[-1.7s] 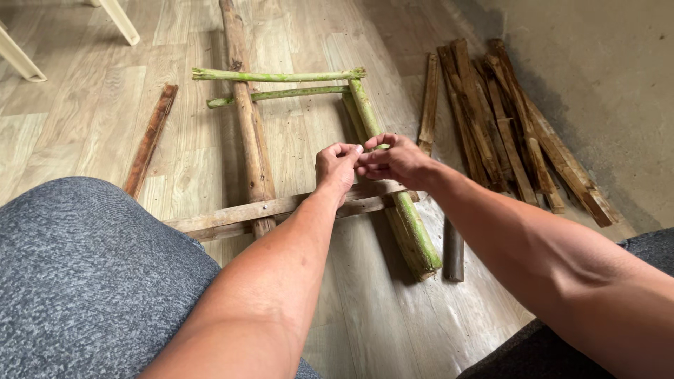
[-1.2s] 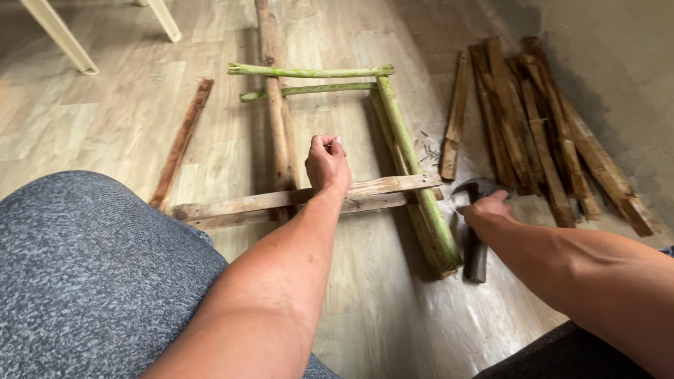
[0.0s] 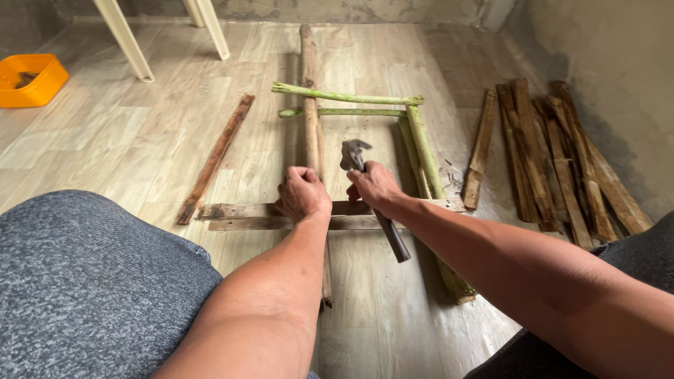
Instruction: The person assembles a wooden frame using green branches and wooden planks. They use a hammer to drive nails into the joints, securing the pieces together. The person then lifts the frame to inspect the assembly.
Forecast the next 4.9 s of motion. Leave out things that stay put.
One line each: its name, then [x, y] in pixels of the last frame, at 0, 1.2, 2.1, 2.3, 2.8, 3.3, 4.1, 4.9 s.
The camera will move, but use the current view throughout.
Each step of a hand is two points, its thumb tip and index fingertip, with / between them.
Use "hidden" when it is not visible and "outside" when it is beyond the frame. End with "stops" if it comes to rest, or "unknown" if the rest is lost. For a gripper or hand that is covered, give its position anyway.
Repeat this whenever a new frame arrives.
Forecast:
claw hammer: [373, 196] [369, 201] [374, 196] [374, 195] [374, 198] [371, 201] [352, 204] [335, 200]
small nail: hidden hidden [306, 187] [307, 187] [310, 188] [303, 192] [311, 199] [310, 201]
left hand: [311, 173]/[309, 176] [304, 184]/[301, 185] [308, 184]/[307, 183] [308, 185]/[307, 185] [311, 185]/[309, 186] [303, 191]/[302, 190] [312, 199]/[313, 195] [310, 199]/[310, 200]
right hand: [351, 172]/[355, 178] [347, 179]/[355, 184] [352, 182]/[364, 180] [351, 184]/[363, 180] [352, 179]/[360, 176] [343, 180]/[352, 183] [324, 174]/[335, 190] [317, 174]/[329, 185]

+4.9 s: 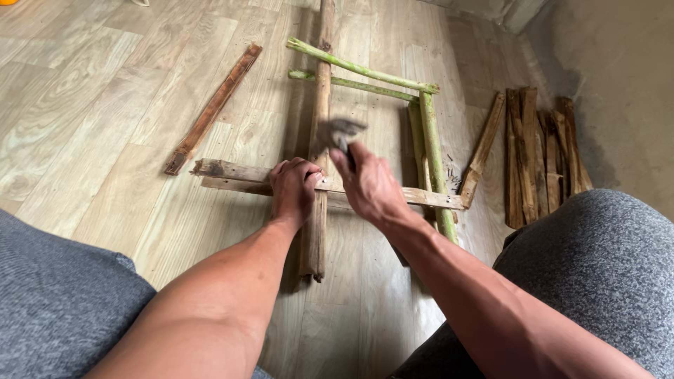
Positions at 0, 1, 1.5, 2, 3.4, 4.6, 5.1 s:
claw hammer: [363, 184] [370, 181] [365, 178] [364, 173] [351, 211] [379, 149] [371, 187]
left hand: [318, 173]/[317, 174] [319, 174]/[318, 175] [319, 175]/[317, 177] [320, 176]/[318, 178] [307, 182]/[311, 161] [311, 179]/[316, 160] [315, 181]/[318, 161]
right hand: [339, 150]/[345, 164] [342, 137]/[351, 160] [345, 138]/[351, 156] [349, 136]/[355, 157] [331, 173]/[337, 178] [375, 126]/[372, 134] [357, 156]/[358, 161]

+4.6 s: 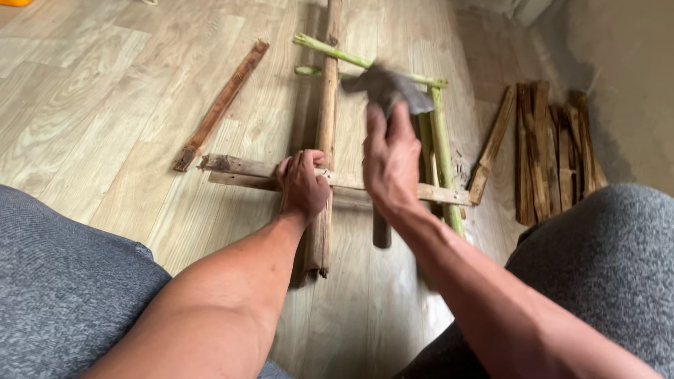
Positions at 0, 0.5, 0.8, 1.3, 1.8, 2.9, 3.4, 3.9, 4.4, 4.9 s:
claw hammer: [384, 147] [378, 186] [382, 203] [389, 210] [420, 190] [511, 213] [527, 212] stops
small nail: [324, 173] [326, 177] hidden hidden hidden [338, 177] stops
small nail: hidden hidden hidden hidden hidden hidden hidden [448, 182] [456, 160] [416, 162]
left hand: [316, 178]/[321, 159] [320, 180]/[323, 160] [323, 178]/[323, 157] [327, 170]/[326, 167] [342, 169]/[331, 152] [424, 177]/[409, 186] [424, 181]/[409, 189] [423, 183]/[410, 186] [419, 186]/[407, 188] [415, 160]/[409, 166]
right hand: [380, 124]/[378, 132] [362, 154]/[363, 159] [355, 162]/[366, 176] [358, 177]/[369, 182] [388, 171]/[401, 168] [474, 213]/[489, 214] [465, 183]/[465, 178] [454, 184]/[449, 178] [458, 172]/[454, 170] [421, 161]/[420, 159]

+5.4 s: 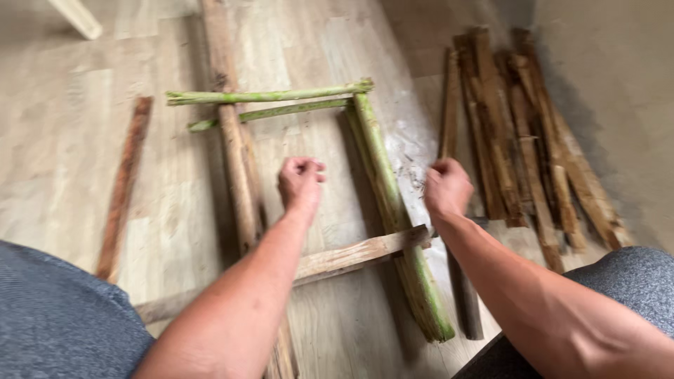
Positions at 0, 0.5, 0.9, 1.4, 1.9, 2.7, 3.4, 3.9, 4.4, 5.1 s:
claw hammer: [464, 279] [465, 261] [489, 263] [325, 168] [184, 89] [217, 85] [230, 84] [206, 64] [219, 71] [239, 81]
small nail: [320, 168] [316, 146] [291, 129] [262, 110] [235, 92] [231, 97] stops
left hand: [315, 160]/[315, 162] [317, 146]/[316, 148] [278, 123]/[277, 125] [225, 85]/[223, 83] [233, 94]/[235, 94] [230, 95]/[232, 93] [231, 99]/[231, 97] stops
right hand: [434, 171]/[433, 164] [462, 229]/[474, 227] [492, 240]/[492, 245] [360, 154]/[354, 156] [251, 93]/[254, 104] [241, 84]/[248, 104] [247, 82]/[257, 101] [232, 68]/[243, 81] [246, 72]/[252, 91] [256, 80]/[266, 101]

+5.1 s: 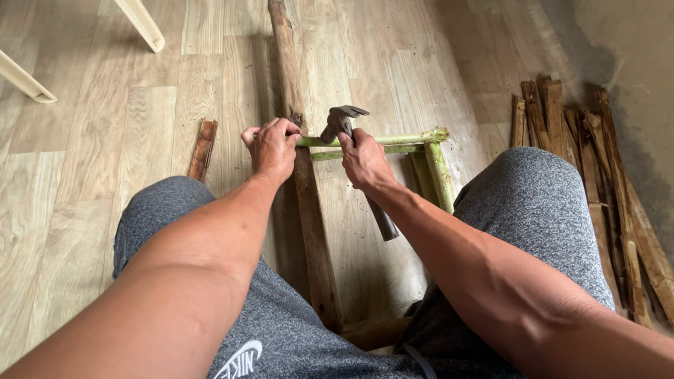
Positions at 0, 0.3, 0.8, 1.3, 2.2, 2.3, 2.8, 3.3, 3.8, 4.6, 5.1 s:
claw hammer: [363, 168] [360, 165] [346, 163] [350, 159] [347, 155] [349, 146] [348, 135] [350, 156] [349, 163] [361, 157] [353, 150]
left hand: [299, 138]/[297, 135] [299, 138]/[302, 136] [294, 139]/[301, 139] [297, 138]/[302, 141] [299, 139]/[301, 143] [300, 139]/[301, 141] [300, 138]/[299, 139] [294, 139]/[292, 109] [283, 143]/[291, 139] [309, 134]/[309, 131] [305, 134]/[306, 136]
right hand: [342, 132]/[345, 151] [338, 125]/[338, 141] [319, 126]/[325, 136] [329, 123]/[333, 131] [324, 118]/[328, 124] [328, 113]/[331, 117] [326, 100]/[332, 113] [323, 121]/[330, 134] [318, 127]/[325, 145] [336, 114]/[340, 137] [324, 115]/[326, 133]

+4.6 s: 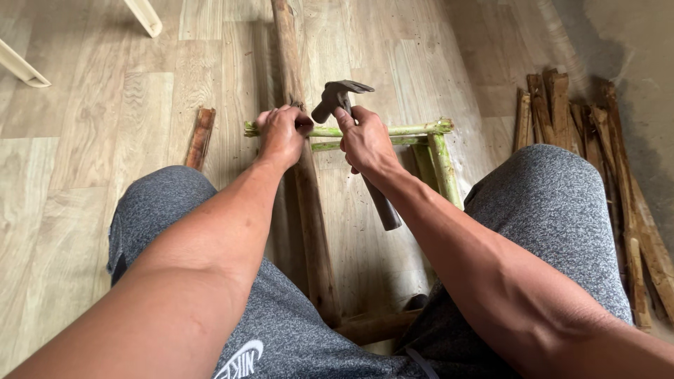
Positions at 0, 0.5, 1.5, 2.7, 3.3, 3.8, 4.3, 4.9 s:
claw hammer: [362, 152] [354, 144] [356, 151] [356, 156] [358, 156] [353, 156] [358, 142] [351, 117]
left hand: [310, 127]/[310, 124] [306, 127]/[307, 129] [308, 131]/[307, 127] [293, 135]/[277, 130] [276, 120]/[278, 131] [277, 119]/[286, 128] [278, 121]/[282, 126] [276, 125]/[279, 129]
right hand: [337, 107]/[341, 130] [325, 108]/[326, 126] [323, 110]/[333, 127] [326, 115]/[332, 126] [327, 116]/[332, 131] [323, 111]/[331, 131] [320, 101]/[328, 119] [325, 77]/[330, 91]

